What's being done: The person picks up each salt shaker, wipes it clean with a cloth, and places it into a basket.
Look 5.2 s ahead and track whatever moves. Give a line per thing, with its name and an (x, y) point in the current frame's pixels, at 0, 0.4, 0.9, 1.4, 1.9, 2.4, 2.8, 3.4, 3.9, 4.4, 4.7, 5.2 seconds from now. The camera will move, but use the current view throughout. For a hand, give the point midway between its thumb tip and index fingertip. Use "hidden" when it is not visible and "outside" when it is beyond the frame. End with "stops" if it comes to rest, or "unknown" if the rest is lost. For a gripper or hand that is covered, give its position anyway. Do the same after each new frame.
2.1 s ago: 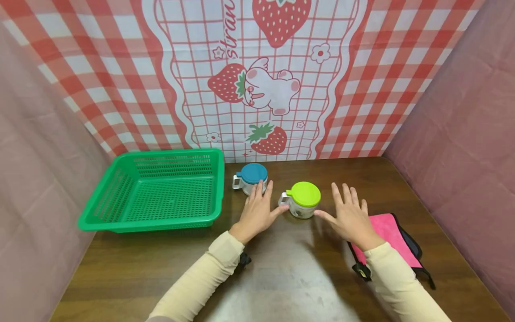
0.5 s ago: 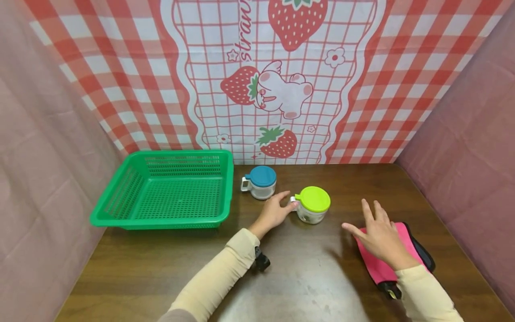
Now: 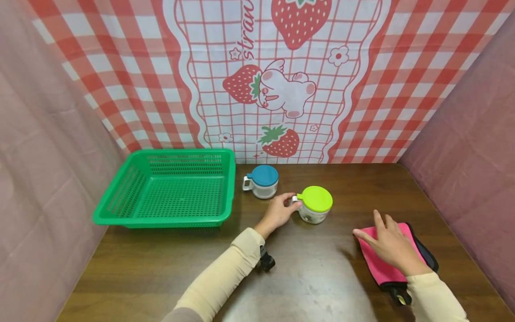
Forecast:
right hand: (369, 220) (376, 227) (383, 238) (381, 242) (386, 243) (382, 241) (380, 237) (384, 239) (384, 237) (384, 239) stops

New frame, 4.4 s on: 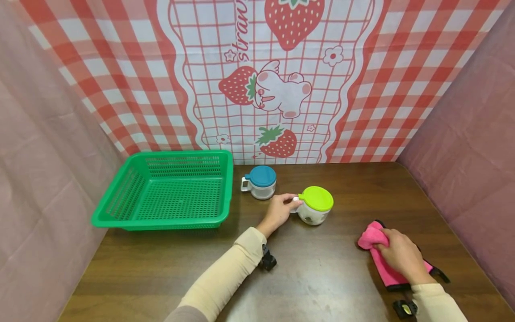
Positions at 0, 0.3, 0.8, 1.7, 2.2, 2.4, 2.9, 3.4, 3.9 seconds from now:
salt shaker with lime-green lid: (315, 206) (314, 205) (314, 205) (311, 203) (309, 201) (308, 199) stops
pink cloth with black trim: (385, 256) (386, 256) (383, 253) (375, 247) (371, 242) (367, 237) (359, 233) (355, 232) (353, 227)
left hand: (305, 199) (305, 199) (306, 198) (301, 195) (299, 192) stops
right hand: (382, 238) (382, 237) (380, 240) (376, 227) (371, 220) (368, 216) (361, 211) (356, 210) (354, 207)

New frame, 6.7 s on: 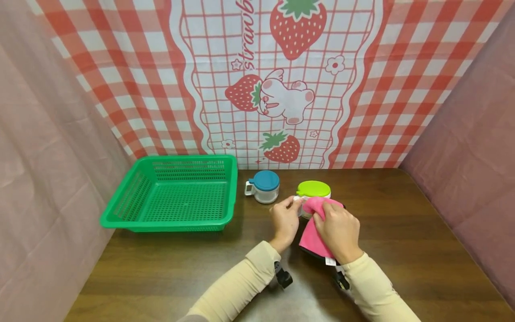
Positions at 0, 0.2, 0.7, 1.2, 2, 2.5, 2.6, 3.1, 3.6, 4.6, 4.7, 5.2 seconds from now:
salt shaker with lime-green lid: (313, 197) (311, 195) (306, 195) (306, 193) (307, 195) (309, 194) (309, 195) (305, 193) (303, 192) (306, 195) (305, 195) (301, 194)
left hand: (305, 196) (305, 195) (299, 193) (297, 191) (300, 193) (302, 194) (302, 194) (298, 191) (295, 189) (298, 193) (297, 193) (293, 192)
right hand: (325, 213) (321, 213) (318, 219) (323, 221) (325, 206) (321, 210) (320, 212) (317, 220) (323, 217) (323, 202) (322, 204) (320, 209)

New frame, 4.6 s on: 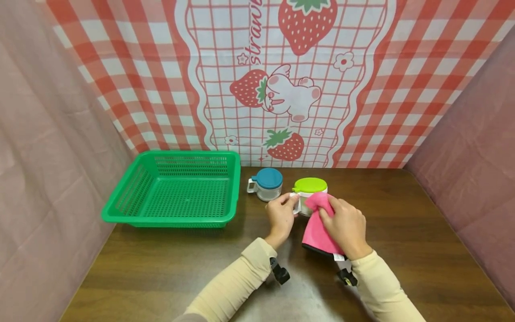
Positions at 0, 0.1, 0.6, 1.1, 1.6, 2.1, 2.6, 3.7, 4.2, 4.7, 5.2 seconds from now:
pink cloth with black trim: (319, 224) (318, 226) (318, 231) (321, 235) (323, 223) (323, 222) (321, 230) (321, 226) (323, 224) (327, 225) (332, 226)
right hand: (328, 202) (326, 204) (324, 209) (327, 213) (332, 202) (328, 200) (325, 208) (329, 206) (331, 205) stops

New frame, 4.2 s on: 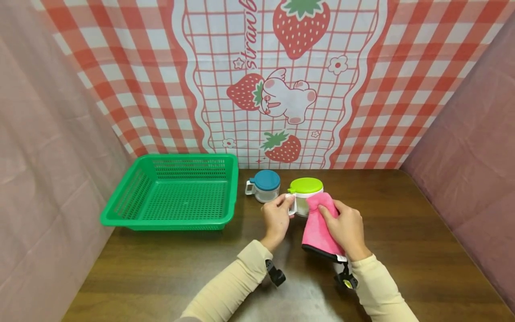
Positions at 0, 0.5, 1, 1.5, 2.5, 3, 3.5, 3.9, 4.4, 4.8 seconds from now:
salt shaker with lime-green lid: (305, 195) (305, 198) (304, 201) (304, 203) (304, 199) (304, 201) (304, 203) (304, 205) stops
pink cloth with black trim: (320, 224) (324, 225) (328, 227) (330, 227) (316, 232) (320, 232) (328, 228) stops
left hand: (297, 194) (297, 195) (294, 197) (291, 197) (296, 198) (296, 199) (295, 200) (294, 201) (290, 202) (290, 200)

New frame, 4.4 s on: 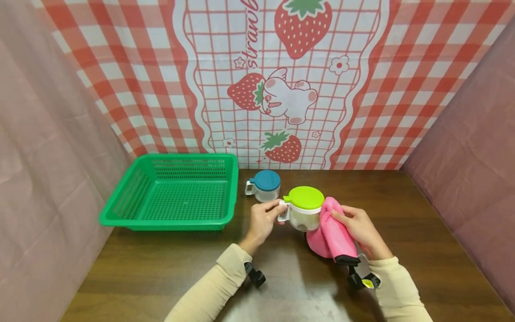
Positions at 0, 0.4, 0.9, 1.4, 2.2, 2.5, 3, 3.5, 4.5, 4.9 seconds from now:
salt shaker with lime-green lid: (304, 208) (304, 208) (303, 208) (305, 210) (303, 212) (303, 213) (302, 212) (301, 213) (298, 209) (293, 206)
left hand: (291, 203) (290, 201) (289, 200) (290, 200) (289, 203) (289, 204) (289, 203) (288, 203) (283, 200) (280, 198)

